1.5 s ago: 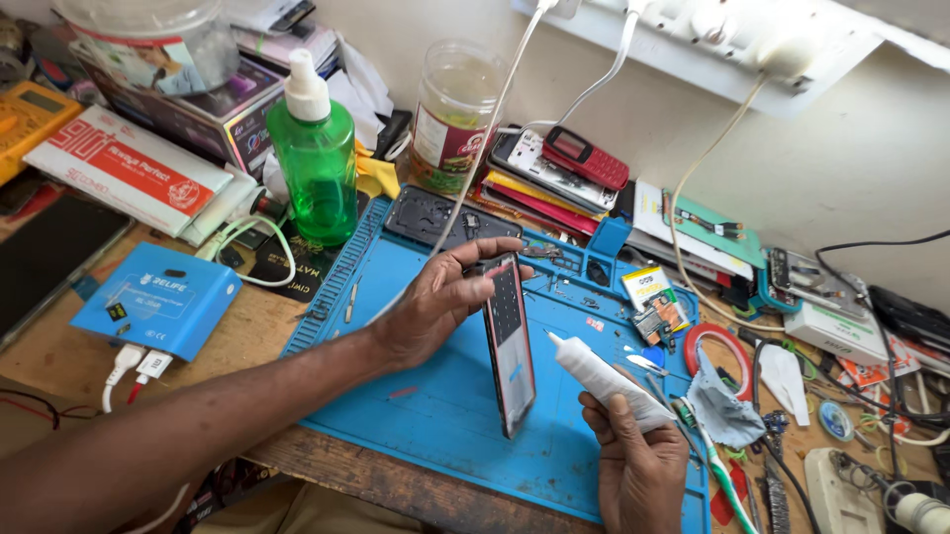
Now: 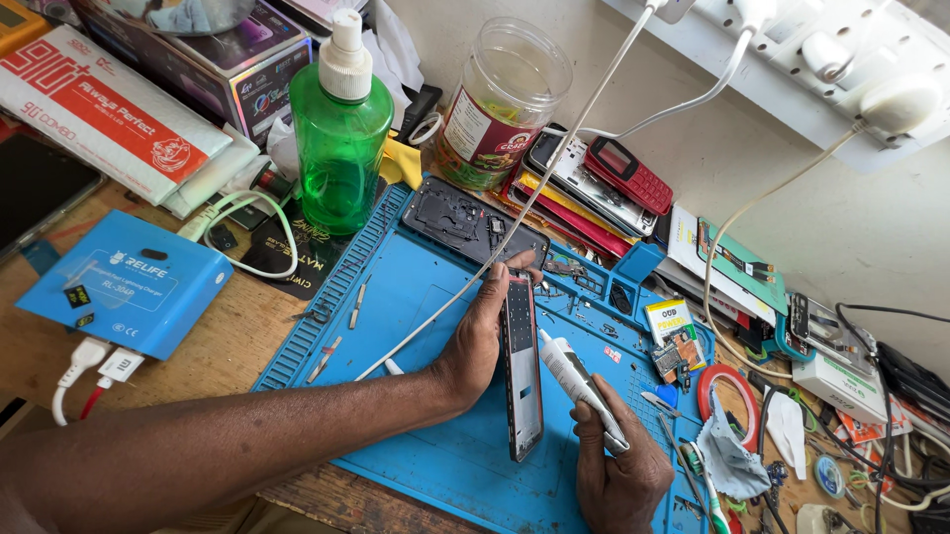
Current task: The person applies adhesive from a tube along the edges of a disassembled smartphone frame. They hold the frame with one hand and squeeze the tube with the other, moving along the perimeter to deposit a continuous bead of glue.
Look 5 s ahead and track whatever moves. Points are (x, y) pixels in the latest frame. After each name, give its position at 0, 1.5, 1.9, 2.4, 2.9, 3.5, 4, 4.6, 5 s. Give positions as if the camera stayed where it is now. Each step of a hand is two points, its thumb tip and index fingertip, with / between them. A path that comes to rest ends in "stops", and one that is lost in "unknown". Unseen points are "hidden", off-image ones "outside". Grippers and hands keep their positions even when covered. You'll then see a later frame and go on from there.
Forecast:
white glue tube: (582, 390) (568, 396) (570, 401) (569, 410) (575, 423) (576, 438) (576, 447) (575, 462) (576, 474)
right hand: (582, 405)/(600, 377) (569, 416)/(589, 387) (571, 421)/(593, 393) (570, 431)/(591, 401) (574, 445)/(598, 414) (575, 461)/(600, 427) (576, 468)/(599, 437) (573, 485)/(598, 453) (575, 497)/(598, 465)

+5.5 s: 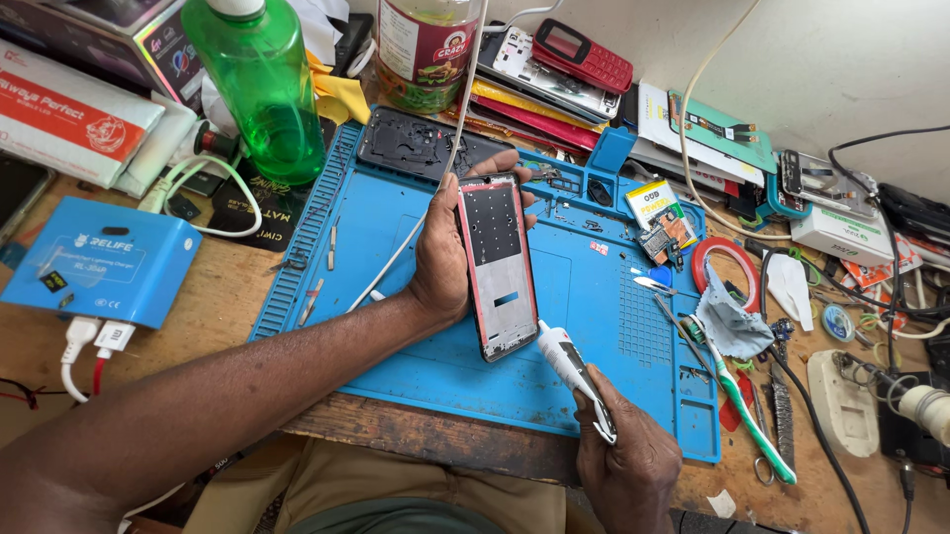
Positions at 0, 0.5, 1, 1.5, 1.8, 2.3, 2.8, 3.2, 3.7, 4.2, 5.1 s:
white glue tube: (574, 377) (577, 386) (579, 391) (571, 393) (582, 403) (620, 297) (528, 279) (519, 282) (516, 284) stops
left hand: (444, 173)/(512, 159) (445, 171)/(514, 159) (446, 178)/(515, 157) (446, 197)/(525, 161) (450, 197)/(526, 168) (448, 175)/(529, 176) (440, 186)/(509, 180) (442, 185)/(504, 180) stops
right hand: (578, 401)/(592, 367) (577, 406)/(596, 374) (583, 411)/(596, 381) (572, 414)/(586, 384) (587, 420)/(595, 390) (635, 313)/(630, 291) (529, 292)/(537, 260) (519, 291)/(530, 263) (519, 292)/(527, 262) (517, 293)/(523, 267) (513, 297)/(520, 272)

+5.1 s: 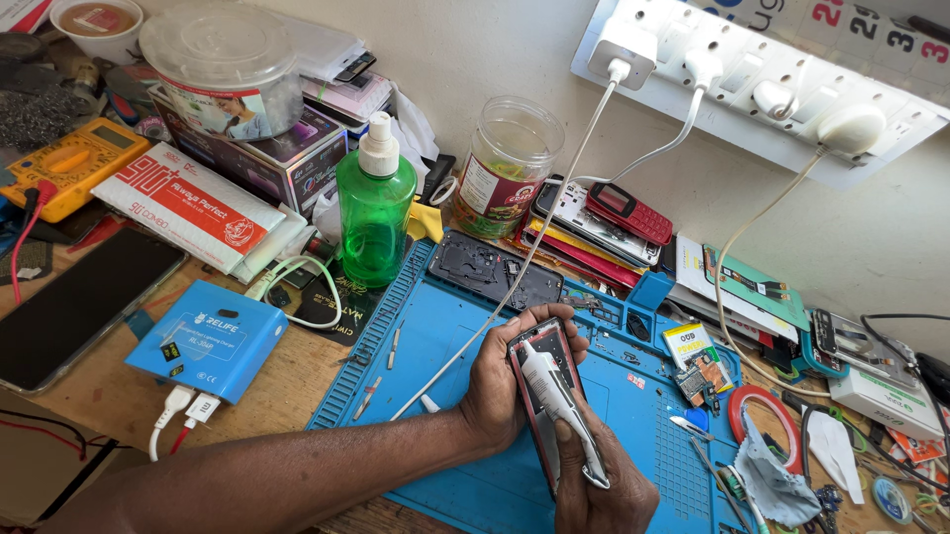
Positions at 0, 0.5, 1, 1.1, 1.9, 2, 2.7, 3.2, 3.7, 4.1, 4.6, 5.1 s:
white glue tube: (561, 411) (558, 413) (557, 414) (557, 414) (555, 415) (555, 415) (559, 414) (566, 414) (565, 418) (565, 421) (570, 426) (568, 432)
left hand: (518, 315)/(567, 314) (517, 316)/(568, 315) (519, 316)/(569, 315) (518, 314)/(568, 314) (517, 313)/(571, 312) (518, 313)/(571, 312) (527, 311)/(583, 316) (543, 323)/(598, 339) stops
right hand: (566, 423)/(572, 397) (563, 424)/(570, 398) (561, 424)/(568, 398) (562, 425)/(567, 398) (558, 427)/(568, 398) (559, 429)/(567, 399) (563, 427)/(569, 400) (567, 425)/(566, 404) (565, 429)/(563, 411) (565, 434)/(561, 416) (568, 438)/(564, 421) (568, 444)/(563, 427)

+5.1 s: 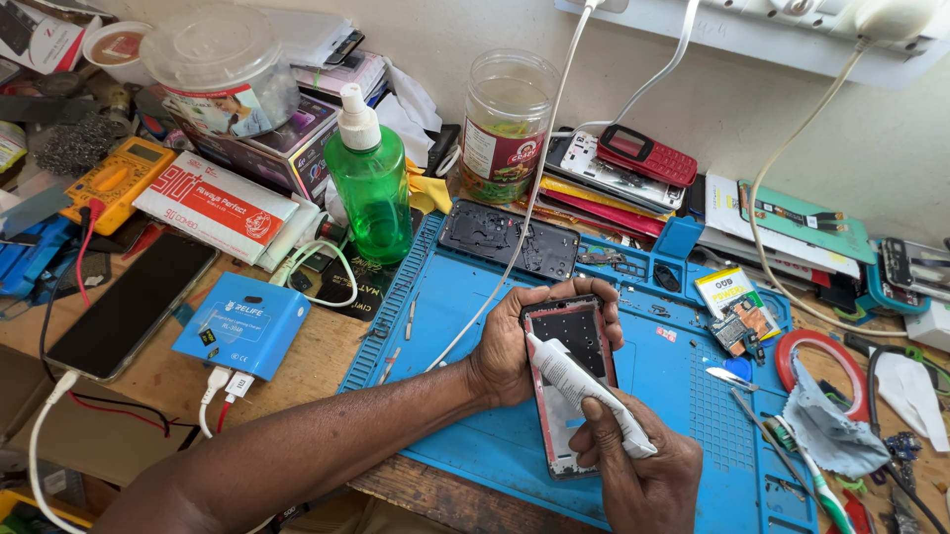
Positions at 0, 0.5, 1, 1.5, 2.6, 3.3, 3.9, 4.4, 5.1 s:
red-edged smartphone frame: (573, 383) (572, 383) (571, 383) (571, 382) (569, 379) (566, 372) (560, 357) (555, 354) (549, 345)
white glue tube: (591, 393) (591, 400) (590, 404) (591, 410) (592, 426) (592, 434) (588, 438) (587, 441) (585, 446)
left hand: (554, 286)/(609, 296) (554, 285)/(608, 295) (555, 285)/(607, 293) (551, 284)/(605, 292) (547, 282)/(603, 290) (541, 279)/(595, 285) (530, 266)/(581, 271) (523, 264)/(580, 267) (518, 255)/(570, 257)
right hand: (590, 404)/(587, 388) (591, 410)/(585, 395) (589, 415)/(585, 400) (590, 422)/(587, 405) (591, 439)/(591, 422) (591, 447)/(591, 430) (591, 450)/(587, 433) (587, 455)/(586, 439) (587, 458)/(585, 441)

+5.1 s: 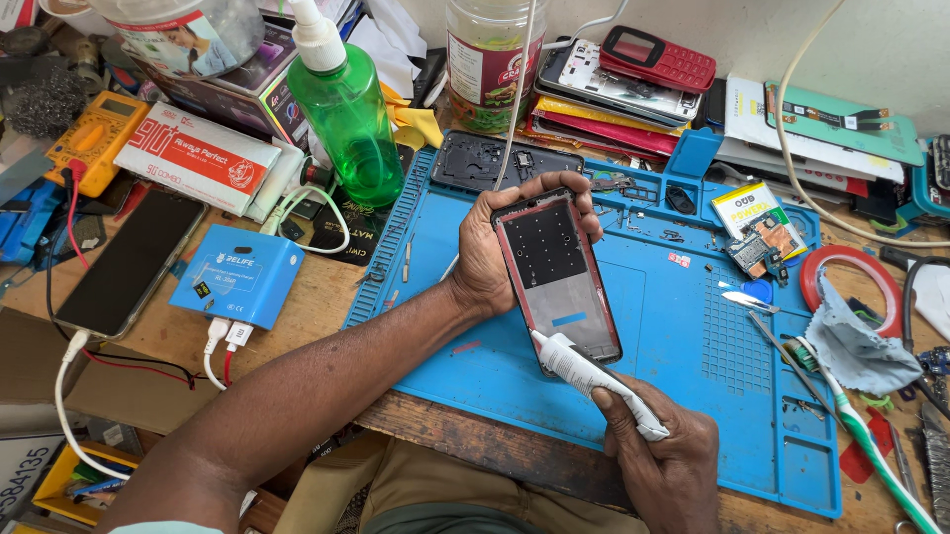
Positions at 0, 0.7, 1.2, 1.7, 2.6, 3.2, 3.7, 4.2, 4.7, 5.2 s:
white glue tube: (600, 383) (605, 390) (610, 401) (618, 407) (631, 405) (712, 366) (621, 386) (614, 371) stops
right hand: (602, 395)/(599, 378) (606, 403)/(605, 381) (611, 413)/(609, 388) (618, 420)/(617, 394) (631, 413)/(629, 394) (697, 369)/(690, 349) (616, 393)/(619, 363) (613, 382)/(615, 352) stops

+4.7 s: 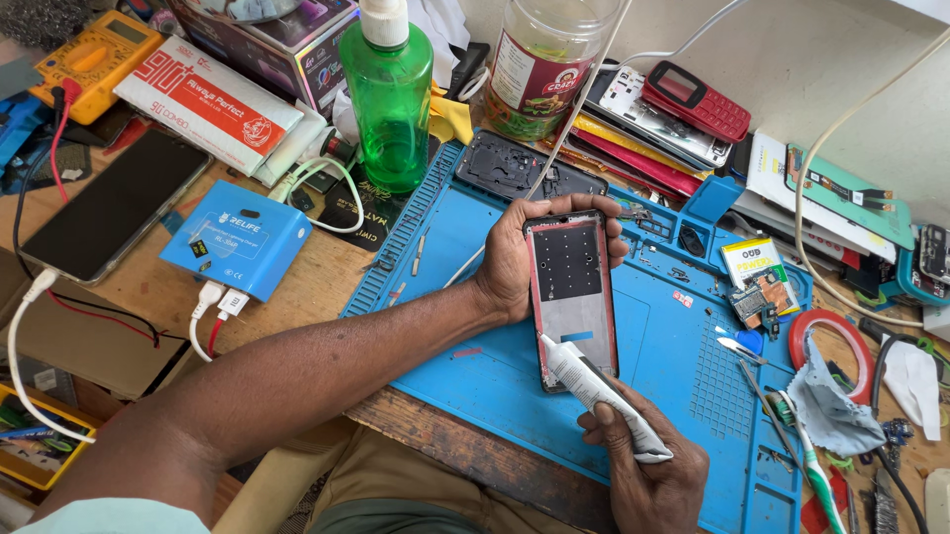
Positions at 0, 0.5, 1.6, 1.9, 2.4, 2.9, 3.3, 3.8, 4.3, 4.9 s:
white glue tube: (604, 398) (603, 398) (602, 401) (604, 402) (605, 406) (613, 410) (606, 404) (605, 437) (624, 440) (625, 454)
right hand: (605, 410)/(608, 381) (603, 411)/(606, 381) (602, 410)/(606, 384) (602, 411)/(606, 385) (603, 414)/(608, 388) (610, 416)/(613, 391) (603, 414)/(608, 385) (600, 440)/(608, 414) (618, 446)/(620, 418) (620, 458)/(622, 431)

